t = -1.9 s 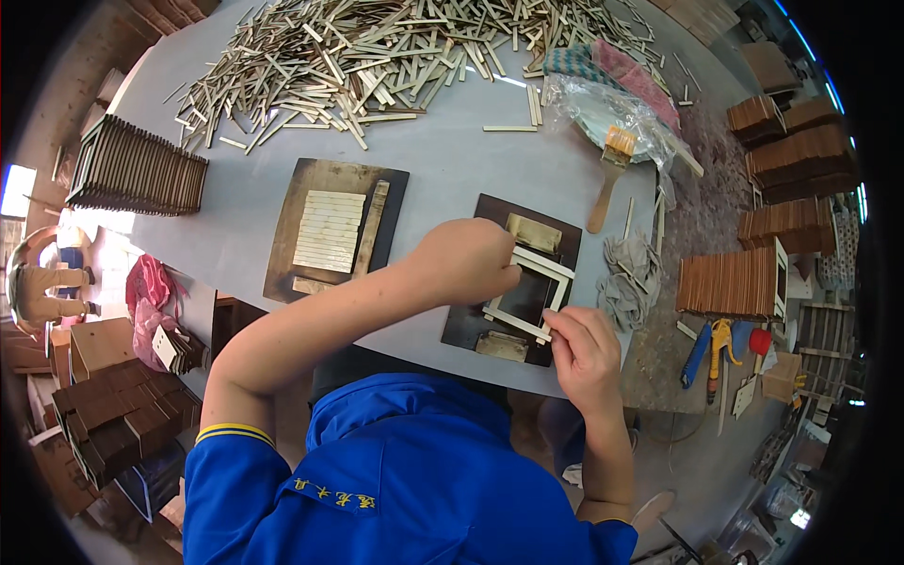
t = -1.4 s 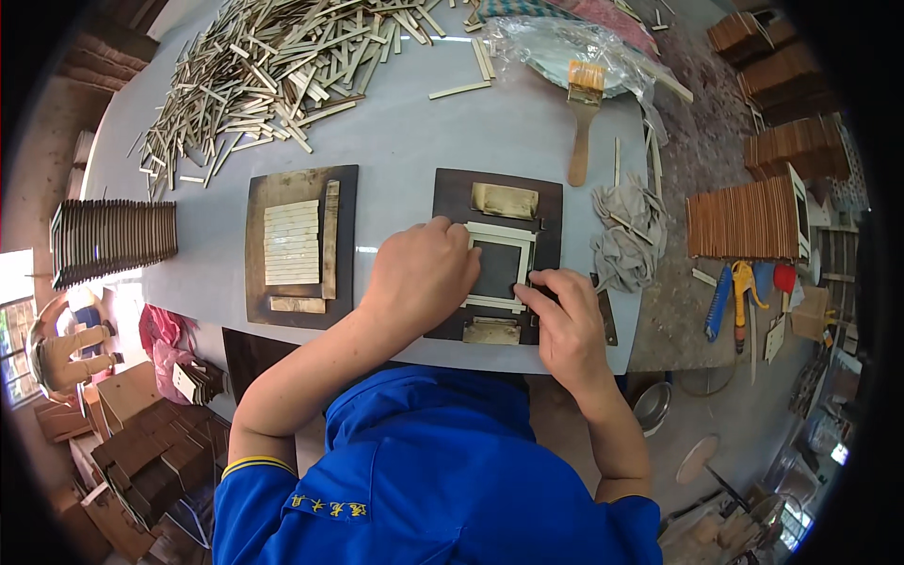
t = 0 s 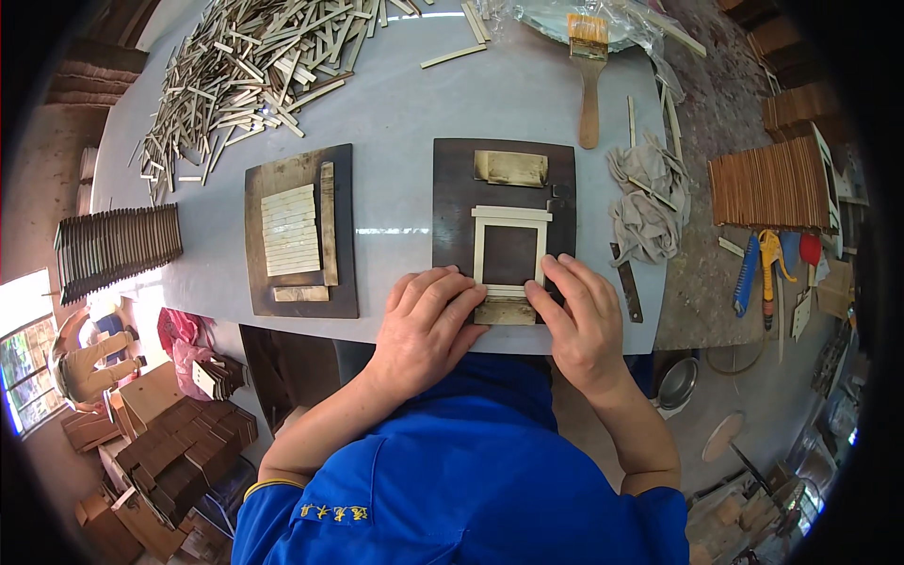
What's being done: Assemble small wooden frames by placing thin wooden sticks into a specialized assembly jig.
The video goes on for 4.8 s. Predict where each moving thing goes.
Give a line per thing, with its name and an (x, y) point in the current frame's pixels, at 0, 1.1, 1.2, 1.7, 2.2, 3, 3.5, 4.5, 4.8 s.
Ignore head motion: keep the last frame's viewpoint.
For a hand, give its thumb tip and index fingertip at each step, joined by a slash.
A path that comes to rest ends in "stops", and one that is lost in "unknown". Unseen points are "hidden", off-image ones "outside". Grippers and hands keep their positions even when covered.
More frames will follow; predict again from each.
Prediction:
wooden frame with attached sticks: (510, 253) (510, 253) (510, 253) (508, 244) (505, 203) (432, 201) (419, 199) (143, 204) (100, 217)
flat rectangular wooden frame: (826, 178) (826, 178) (826, 178) (826, 178) (826, 178) (819, 159) (816, 170) (523, 211) (521, 209)
left hand: (482, 326)/(483, 287) (475, 319)/(476, 278) (474, 303)/(466, 266) (474, 243)/(447, 252) (477, 208)/(458, 237) (408, 216)/(401, 249) (392, 218)/(394, 251) (132, 220)/(125, 245) (93, 233)/(89, 258)
right hand: (539, 302)/(533, 283) (540, 307)/(533, 281) (540, 308)/(533, 281) (545, 302)/(539, 270) (748, 250)/(774, 210) (814, 181)/(816, 165) (793, 194)/(794, 163) (481, 267)/(485, 241) (479, 266)/(486, 240)

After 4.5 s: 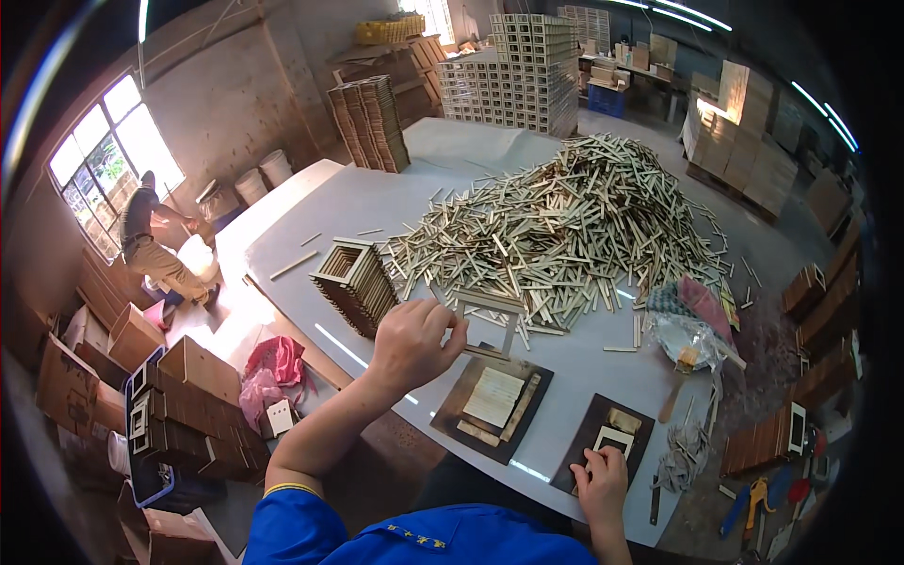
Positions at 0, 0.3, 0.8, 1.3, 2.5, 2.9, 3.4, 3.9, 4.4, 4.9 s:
wooden frame with attached sticks: (483, 325) (459, 303) (336, 249) (344, 255) stops
flat rectangular wooden frame: (613, 446) (612, 445) (613, 442) (613, 441) (603, 460) stops
thin wooden stick: hidden hidden hidden hidden (498, 378) (500, 380) (545, 409) (593, 465) (591, 468) (600, 451)
left hand: (456, 319)/(446, 327) (429, 296)/(419, 305) (316, 242)/(303, 252) (326, 251)/(315, 259) (476, 372)/(476, 366) (476, 375)/(478, 371) (519, 414)/(526, 404) (573, 463)/(582, 455) (572, 468)/(582, 459) (574, 459)/(582, 449)
right hand: (576, 470)/(587, 455) (574, 470)/(587, 455) (579, 469)/(588, 454) (581, 468)/(590, 453) (595, 488)/(603, 472) (599, 490)/(609, 473) (594, 484)/(605, 471) stops

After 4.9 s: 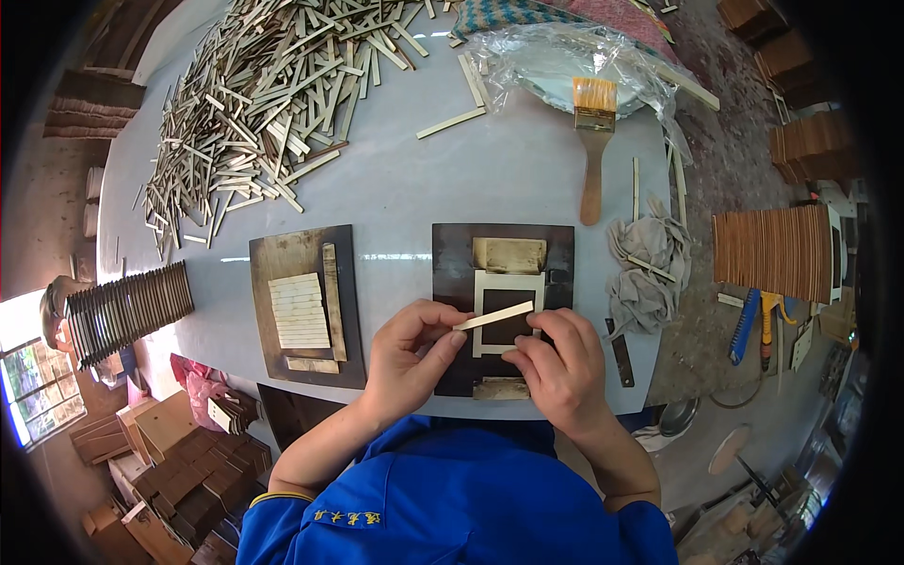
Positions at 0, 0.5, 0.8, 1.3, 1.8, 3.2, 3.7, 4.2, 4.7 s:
thin wooden stick: (493, 316) (512, 288) (509, 281) (500, 278) (504, 277) (511, 300) stops
thin wooden stick: hidden hidden hidden hidden hidden hidden (304, 346) (304, 346) (322, 353)
left hand: (459, 340)/(462, 322) (468, 301)/(474, 289) (461, 289)/(467, 278) (447, 299)/(457, 267) (443, 313)/(460, 277) (455, 365)/(470, 341) (284, 352)/(265, 333) (301, 340)/(299, 335) (294, 360)/(302, 344)
right hand: (514, 350)/(523, 340) (518, 346)/(536, 297) (517, 349)/(520, 286) (516, 351)/(520, 280) (516, 348)/(527, 279) (509, 385)/(524, 352) (438, 398)/(438, 375) (367, 391)/(349, 369) (367, 404)/(354, 373)

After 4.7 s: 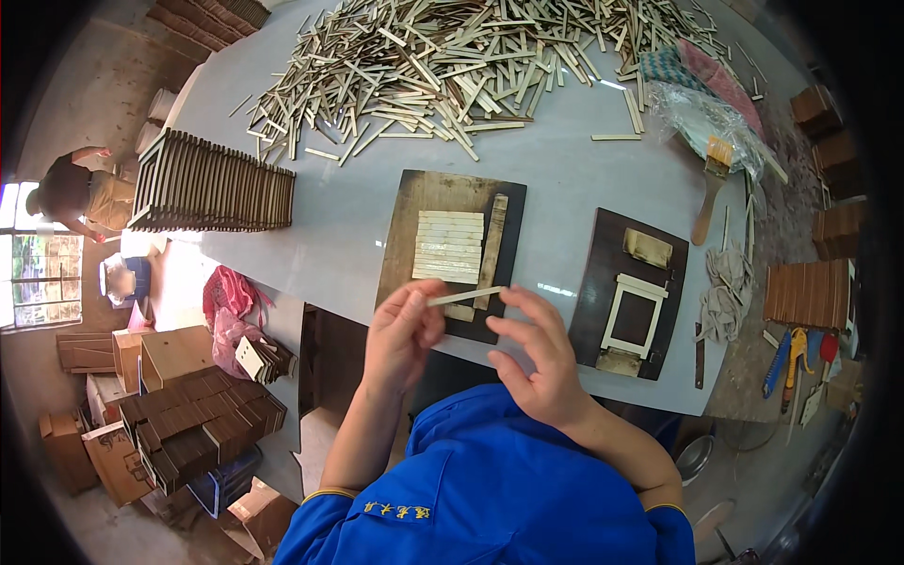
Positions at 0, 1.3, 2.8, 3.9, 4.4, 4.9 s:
thin wooden stick: (465, 295) (615, 342) stops
left hand: (421, 298)/(435, 285) (573, 343)/(585, 334) (582, 376)/(599, 340) (610, 296)/(636, 263) (600, 284)/(602, 260) (598, 293)/(585, 298)
right hand: (488, 360)/(492, 323) (623, 370)/(635, 344) (610, 373)/(624, 346) (644, 320)/(652, 288) (634, 315)/(640, 286) (638, 315)/(661, 272)

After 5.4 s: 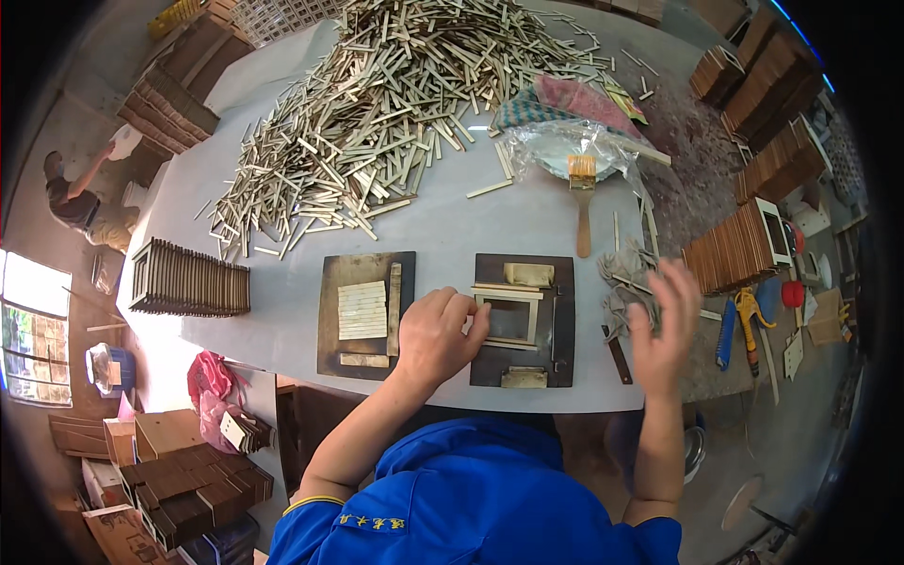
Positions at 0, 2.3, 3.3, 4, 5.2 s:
flat rectangular wooden frame: (507, 316) (155, 266) (135, 269) stops
flat rectangular wooden frame: (773, 233) (765, 200) (530, 326) stops
thin wooden stick: hidden hidden (376, 284) (372, 284) (514, 332)
left hand: (479, 307)/(468, 319) (141, 258)/(138, 273) (350, 288)/(349, 282) (348, 298)/(347, 290) (491, 339)/(498, 323)
right hand: (633, 306)/(650, 273) (755, 218)/(756, 207) (564, 342)/(553, 327) (551, 359)/(550, 349) (532, 356)/(543, 348)

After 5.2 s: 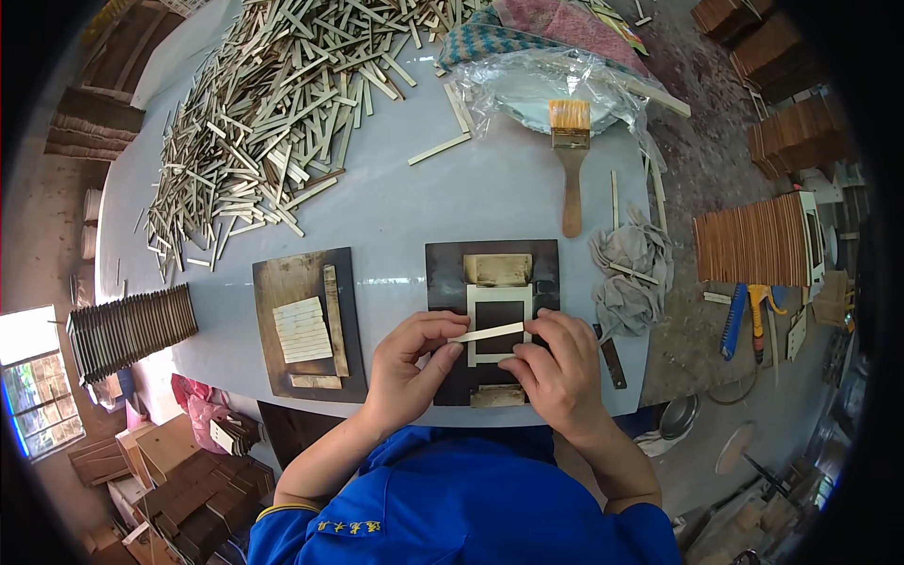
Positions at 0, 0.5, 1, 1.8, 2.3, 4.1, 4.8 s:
thin wooden stick: (486, 333) (495, 317) (498, 293) (498, 292) (499, 293) (501, 312) (501, 312)
thin wooden stick: hidden hidden hidden hidden hidden (326, 346) (364, 361)
left hand: (456, 349)/(464, 330) (465, 334)/(472, 319) (455, 305)/(458, 291) (451, 339)/(458, 305) (500, 347)/(483, 291) (302, 351)/(300, 347) (340, 385)/(350, 362)
right hand: (509, 358)/(522, 352) (513, 355)/(525, 307) (510, 361)/(513, 298) (503, 358)/(524, 292) (503, 363)/(521, 296) (362, 403)/(340, 375) (382, 406)/(367, 362)

